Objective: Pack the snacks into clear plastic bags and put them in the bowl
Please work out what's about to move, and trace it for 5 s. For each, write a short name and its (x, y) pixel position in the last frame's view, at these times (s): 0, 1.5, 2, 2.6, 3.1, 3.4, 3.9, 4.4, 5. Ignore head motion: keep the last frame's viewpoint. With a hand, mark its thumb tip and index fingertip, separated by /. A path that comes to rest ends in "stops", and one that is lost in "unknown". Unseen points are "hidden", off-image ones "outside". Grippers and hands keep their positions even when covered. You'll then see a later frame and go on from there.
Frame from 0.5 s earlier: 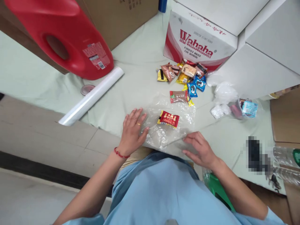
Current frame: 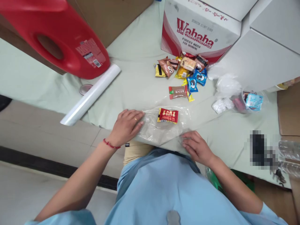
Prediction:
red and yellow snack packet: (168, 116) (168, 116) (169, 114) (164, 113) (165, 111) (165, 111) (165, 111) (169, 108) (160, 106)
clear plastic bag: (165, 125) (167, 110) (171, 111) (159, 112) (160, 111) (160, 111) (165, 111) (172, 114) (160, 106)
left hand: (142, 123)/(146, 115) (126, 105)/(124, 102) (166, 117)/(172, 112) (132, 102)/(138, 101) (145, 109)/(143, 112) (145, 108)/(138, 104) (160, 110)/(161, 109) (167, 118)/(170, 106) (165, 120)/(168, 116)
right hand: (185, 145)/(182, 145) (199, 106)/(199, 107) (173, 96)/(174, 96) (167, 121)/(156, 116) (169, 120)/(156, 115) (169, 120)/(156, 116) (166, 121)/(157, 117) (183, 116)/(185, 110) (163, 100)/(162, 99)

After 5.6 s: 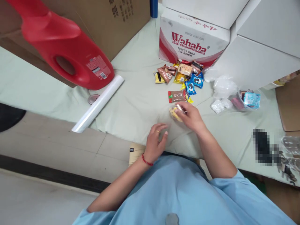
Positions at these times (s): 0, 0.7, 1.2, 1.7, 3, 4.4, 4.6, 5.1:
red and yellow snack packet: (177, 112) (206, 119) (257, 88) (248, 90) (255, 90) stops
clear plastic bag: (176, 113) (206, 119) (257, 88) (248, 90) (255, 90) stops
clear plastic bag: (227, 104) (227, 104) (227, 104) (227, 104) (198, 118) (179, 125) (181, 128) (182, 124)
left hand: (167, 132)/(169, 127) (186, 125)/(180, 120) (162, 128)/(162, 125) (160, 128)/(163, 125) (182, 125)/(180, 125) (171, 125)/(168, 126) (171, 127)/(170, 127) (179, 127)/(173, 123)
right hand: (173, 110)/(173, 107) (207, 120)/(205, 110) (261, 85)/(264, 85) (253, 87)/(255, 88) (203, 123)/(203, 123) (199, 119)/(196, 122) (192, 122)/(187, 123) (187, 123)/(187, 125)

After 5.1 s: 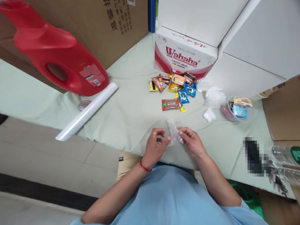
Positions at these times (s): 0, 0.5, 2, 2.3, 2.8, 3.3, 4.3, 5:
clear plastic bag: (174, 133) (171, 130) (175, 131) (172, 131) (172, 127) (174, 124) (172, 126) (167, 129)
left hand: (170, 136)/(165, 132) (161, 130)/(157, 132) (164, 136)/(163, 136) (166, 134)/(165, 135) (154, 133)/(153, 135) (152, 126)/(151, 133) (164, 132)/(162, 132) (152, 132)/(154, 135)
right hand: (178, 132)/(179, 134) (182, 132)/(182, 135) (183, 126)/(184, 126) (185, 131)/(185, 127) (188, 125)/(189, 126) (195, 125)/(195, 126) (176, 138)/(175, 135) (164, 138)/(162, 138)

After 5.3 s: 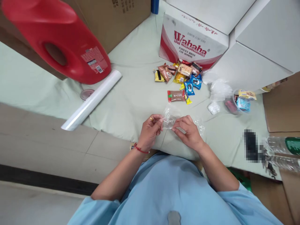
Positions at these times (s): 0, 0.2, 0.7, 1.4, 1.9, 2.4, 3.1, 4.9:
clear plastic bag: (174, 121) (175, 118) (181, 117) (190, 126) (190, 119) (185, 115) (183, 117) (179, 122)
left hand: (164, 118)/(162, 118) (165, 115)/(162, 118) (167, 108)/(164, 113) (183, 118)/(180, 121) (170, 105)/(166, 112) (172, 103)/(168, 107) (167, 105)/(164, 111) (160, 87)/(157, 90)
right hand: (174, 129)/(172, 129) (176, 125)/(175, 126) (191, 110)/(191, 114) (211, 121)/(210, 124) (222, 124)/(221, 127) (217, 110)/(211, 112) (209, 117)/(210, 118) (203, 132)/(201, 133)

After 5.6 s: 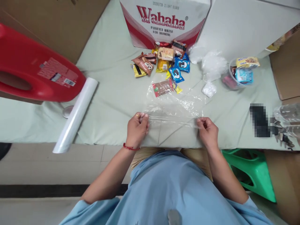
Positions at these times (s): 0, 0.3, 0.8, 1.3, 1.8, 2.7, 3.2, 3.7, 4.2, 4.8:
clear plastic bag: (173, 111) (171, 115) (171, 118) (174, 116) (174, 118) (171, 123) stops
blue cookie packet: (176, 75) (176, 75) (176, 75) (176, 75) (176, 75) (176, 74) (178, 63) (193, 80) (172, 113) (173, 116)
left hand: (149, 114)/(146, 118) (144, 126)/(139, 118) (146, 128)/(152, 124) (150, 124)/(151, 123) (145, 120)/(149, 118) (156, 116)/(156, 103) (156, 116)/(155, 103) (156, 116)/(156, 104) (157, 116)/(156, 104) (153, 117)/(152, 103)
right hand: (198, 120)/(197, 121) (196, 120)/(195, 122) (196, 121)/(195, 122) (204, 115)/(204, 113) (146, 143)/(143, 129) (178, 76)/(182, 76) (181, 69)/(183, 58) (190, 87)/(193, 81) (173, 120)/(169, 109) (176, 124)/(175, 108)

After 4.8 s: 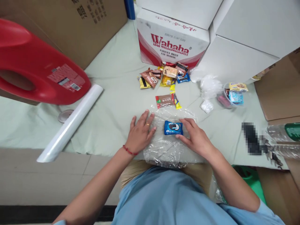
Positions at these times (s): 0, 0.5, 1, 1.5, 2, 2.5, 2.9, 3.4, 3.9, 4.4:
clear plastic bag: (169, 136) (171, 135) (171, 122) (173, 124) (163, 124) (163, 129) (164, 129) (175, 126) (179, 129) (162, 131)
blue cookie packet: (173, 128) (173, 129) (173, 129) (175, 129) (172, 128) (171, 128) (170, 128) (174, 125) (174, 127) (162, 131)
left hand: (155, 128)/(155, 114) (145, 155)/(151, 153) (150, 116)/(150, 115) (169, 135)/(180, 128) (171, 135)/(176, 130) (141, 111)/(147, 116) (155, 131)/(154, 130) (175, 136)/(178, 125) (173, 136)/(177, 126) (170, 148)/(172, 146)
right hand: (177, 137)/(177, 121) (189, 158)/(184, 154) (192, 124)/(191, 119) (179, 111)/(182, 102) (180, 132)/(170, 128) (177, 134)/(168, 133) (178, 133)/(168, 134) (182, 143)/(175, 136) (189, 131)/(190, 132) (163, 123)/(164, 122)

